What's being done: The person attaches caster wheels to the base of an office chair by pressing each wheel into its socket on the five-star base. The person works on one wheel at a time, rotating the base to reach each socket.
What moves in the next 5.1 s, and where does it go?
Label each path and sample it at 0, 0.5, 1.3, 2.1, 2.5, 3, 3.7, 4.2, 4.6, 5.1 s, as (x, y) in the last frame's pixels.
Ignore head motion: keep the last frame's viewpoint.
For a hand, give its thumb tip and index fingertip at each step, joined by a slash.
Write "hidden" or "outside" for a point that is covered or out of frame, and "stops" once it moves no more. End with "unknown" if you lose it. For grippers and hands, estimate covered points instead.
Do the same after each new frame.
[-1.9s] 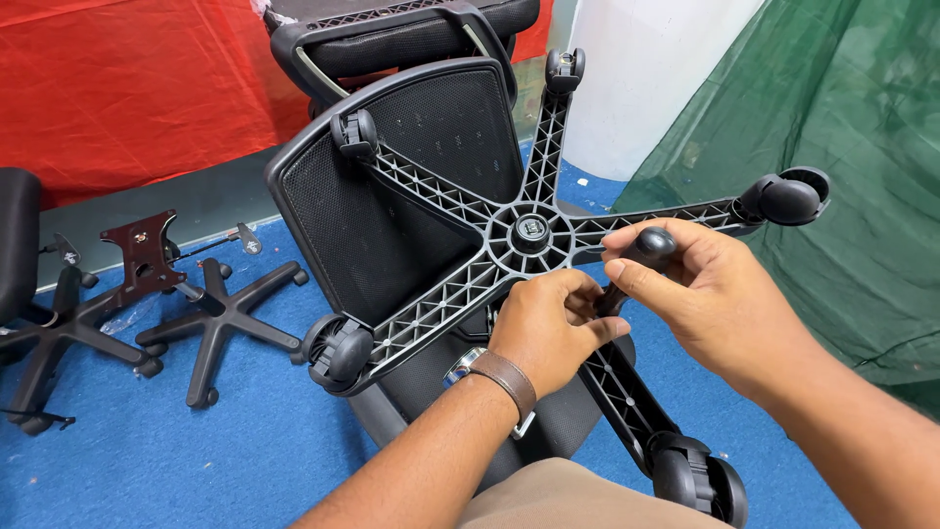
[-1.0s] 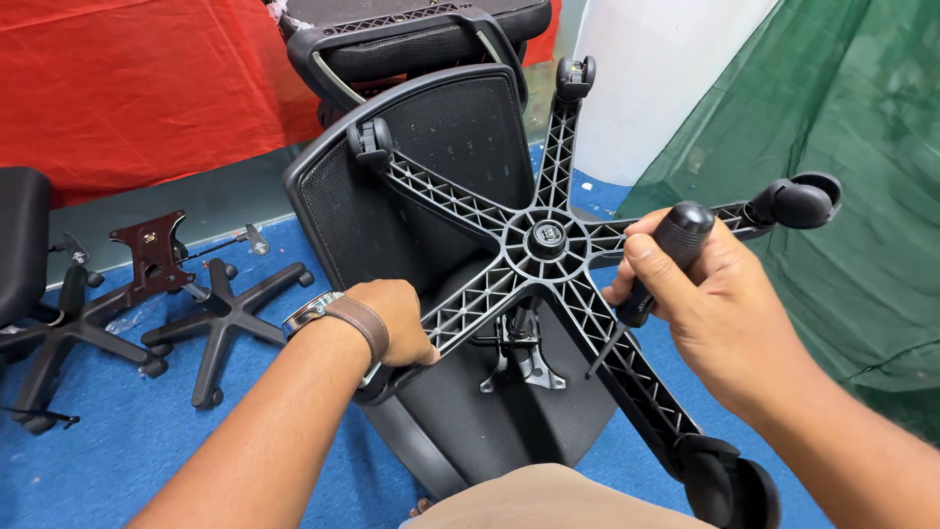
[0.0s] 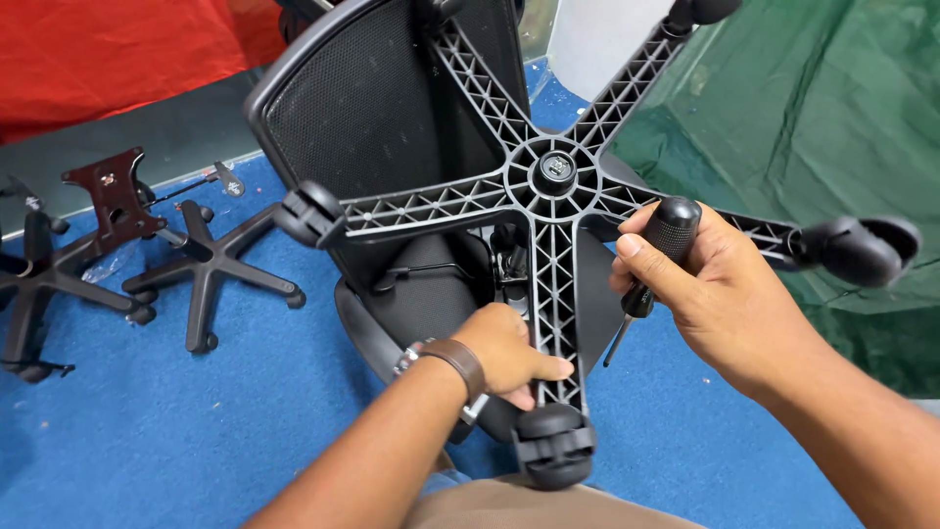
black-handled screwdriver: (655, 267) (668, 255) (733, 210) (677, 219) (678, 212) (669, 217) (661, 216) (663, 220) (658, 216) (669, 222)
left hand: (568, 369)/(533, 375) (631, 359)/(618, 353) (590, 286)/(567, 239) (638, 278)/(625, 256) (642, 276)/(626, 264) (656, 275)/(632, 247) stops
right hand: (625, 245)/(624, 241) (635, 250)/(634, 239) (719, 182)/(712, 177) (651, 217)/(642, 199) (654, 217)/(669, 193) (649, 223)/(666, 189) (663, 231)/(642, 191) (659, 238)/(636, 200) (660, 228)/(643, 194) (659, 233)/(643, 206)

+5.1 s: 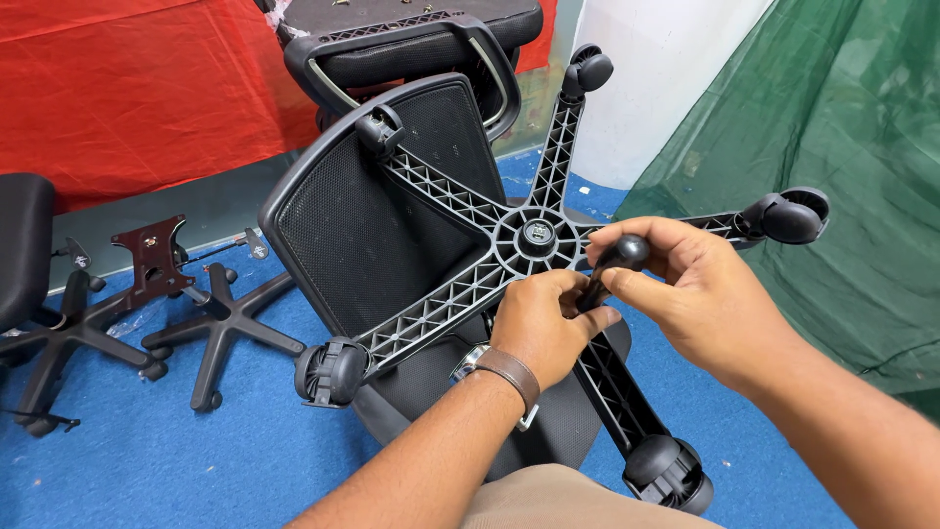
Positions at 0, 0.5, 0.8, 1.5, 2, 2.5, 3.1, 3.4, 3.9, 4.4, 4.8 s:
right hand: (605, 276)/(594, 254) (606, 276)/(592, 247) (596, 272)/(616, 256) (598, 278)/(590, 248) (603, 271)/(595, 243) (608, 264)/(597, 230) (605, 258)/(601, 231) (605, 254)/(617, 234) (606, 265)/(597, 234) (588, 271)/(602, 243) (584, 276)/(600, 252)

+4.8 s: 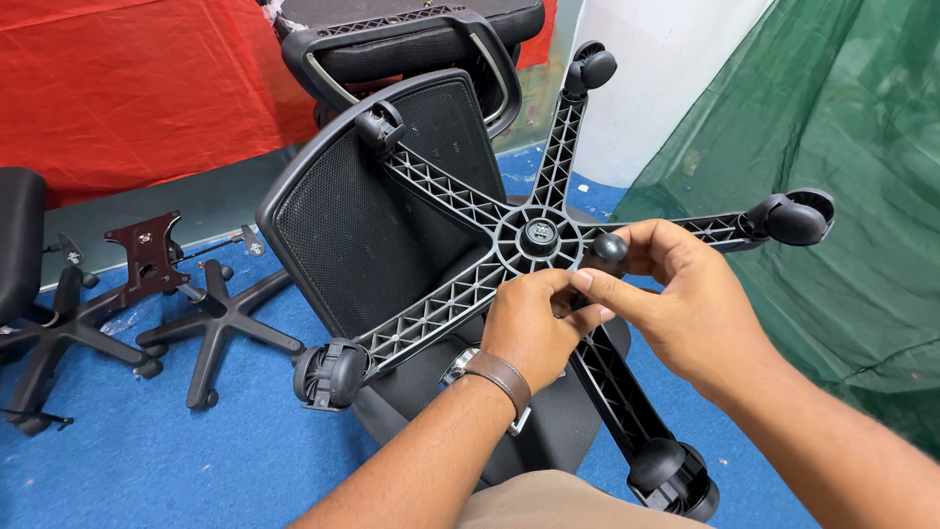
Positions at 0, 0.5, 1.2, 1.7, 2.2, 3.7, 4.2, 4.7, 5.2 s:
black-handled screwdriver: (601, 262) (596, 264) (604, 267) (608, 265) (606, 267) (620, 275) (623, 275) stops
right hand: (584, 279)/(600, 254) (590, 283)/(595, 257) (590, 284)/(607, 263) (594, 278)/(602, 255) (605, 282)/(593, 251) (593, 280)/(604, 252) (600, 285)/(618, 267) (608, 290)/(610, 248) (613, 283)/(605, 240)

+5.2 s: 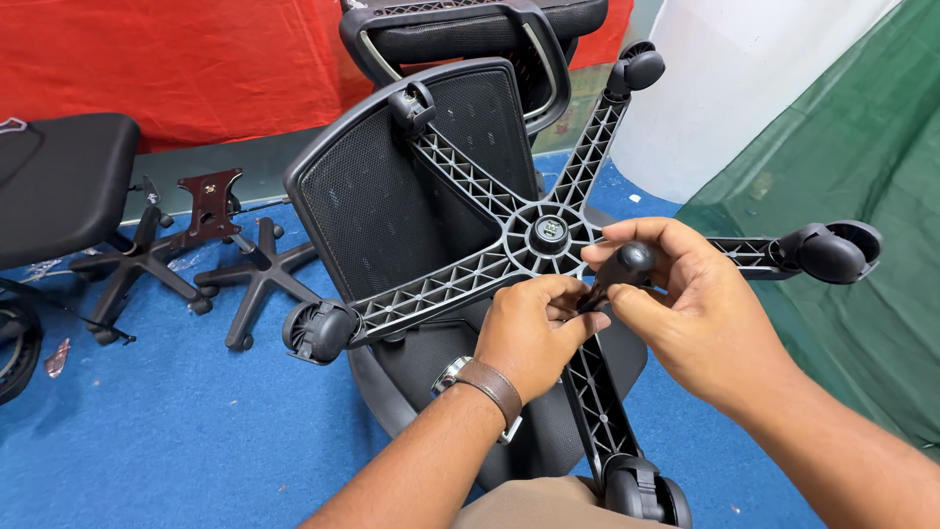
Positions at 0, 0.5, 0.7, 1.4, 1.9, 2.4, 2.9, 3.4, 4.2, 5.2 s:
black-handled screwdriver: (617, 273) (616, 284) (610, 279) (611, 268) (609, 275) (619, 273) (631, 278) (603, 274) (603, 268) (601, 260)
right hand: (600, 283)/(601, 240) (599, 301)/(593, 249) (591, 299)/(601, 248) (589, 286)/(600, 254) (590, 290)/(610, 263) (591, 283)/(608, 261) (590, 283)/(614, 259) (594, 291)/(613, 263) (597, 280)/(593, 241) (598, 270)/(597, 233)

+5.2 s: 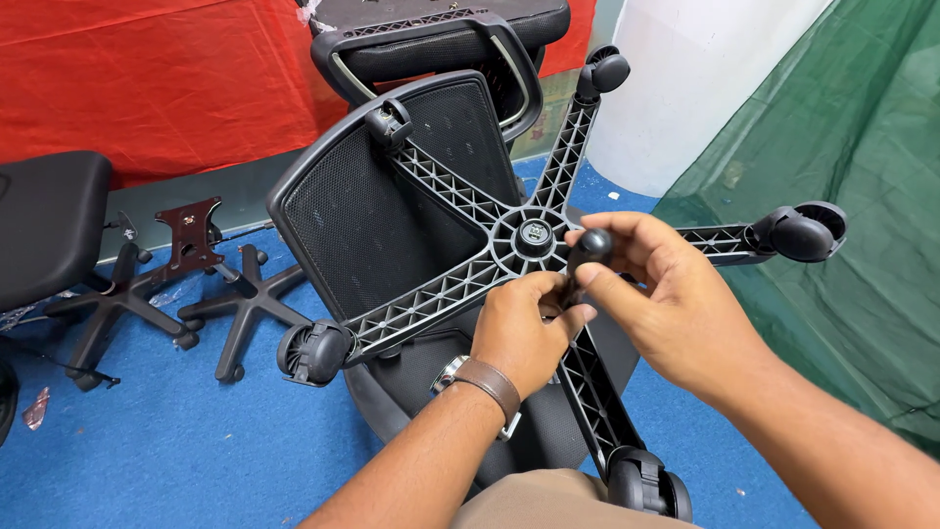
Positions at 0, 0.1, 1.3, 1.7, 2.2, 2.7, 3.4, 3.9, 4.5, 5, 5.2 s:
black-handled screwdriver: (586, 259) (593, 266) (635, 291) (610, 328) (621, 320) (647, 289) (630, 313) (612, 304) (632, 310) (623, 309) (619, 305)
left hand: (593, 313)/(575, 294) (598, 316)/(576, 295) (608, 380)/(599, 355) (601, 386)/(593, 354) (598, 379)/(599, 346) (600, 383)/(596, 365) (616, 391)/(602, 369) (632, 374)/(607, 355) (640, 380)/(614, 356) (630, 375)/(608, 356) (626, 370)/(618, 356)
right hand: (584, 269)/(580, 233) (576, 278)/(584, 254) (637, 290)/(621, 246) (604, 341)/(592, 290) (617, 329)/(598, 274) (650, 281)/(635, 225) (626, 316)/(603, 276) (619, 321)/(631, 288) (621, 316)/(631, 288) (622, 321)/(624, 282) (624, 313)/(603, 263)

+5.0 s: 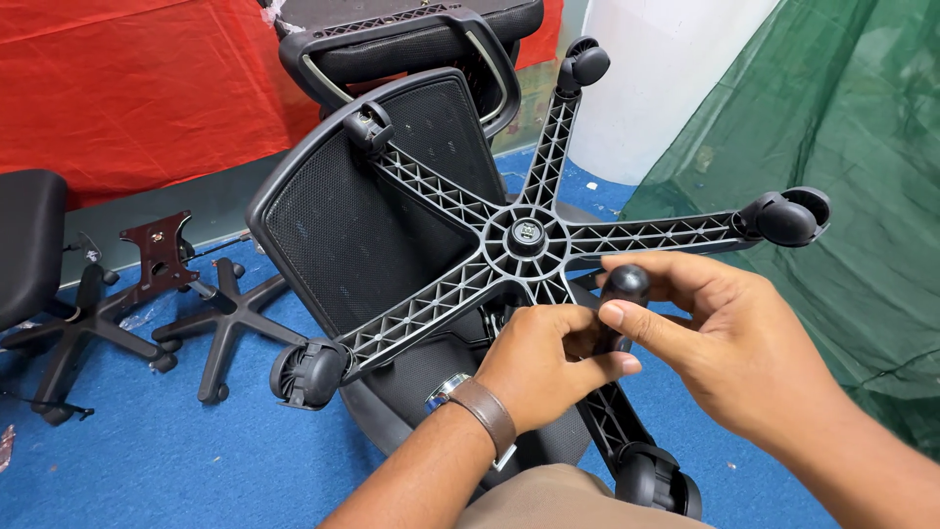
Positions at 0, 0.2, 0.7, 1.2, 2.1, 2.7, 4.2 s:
black-handled screwdriver: (620, 303) (617, 300) (616, 292) (623, 289) (633, 292) (627, 291) (691, 303)
left hand: (631, 369)/(607, 351) (626, 364)/(617, 350) (633, 355)/(615, 347) (631, 346)/(634, 344) (634, 355)/(621, 353) (630, 359)/(616, 342) (594, 404)/(599, 365)
right hand: (619, 315)/(618, 275) (623, 308)/(598, 258) (620, 304)/(604, 268) (621, 293)/(601, 253) (622, 294)/(609, 248) (633, 301)/(618, 251) (684, 307)/(677, 265)

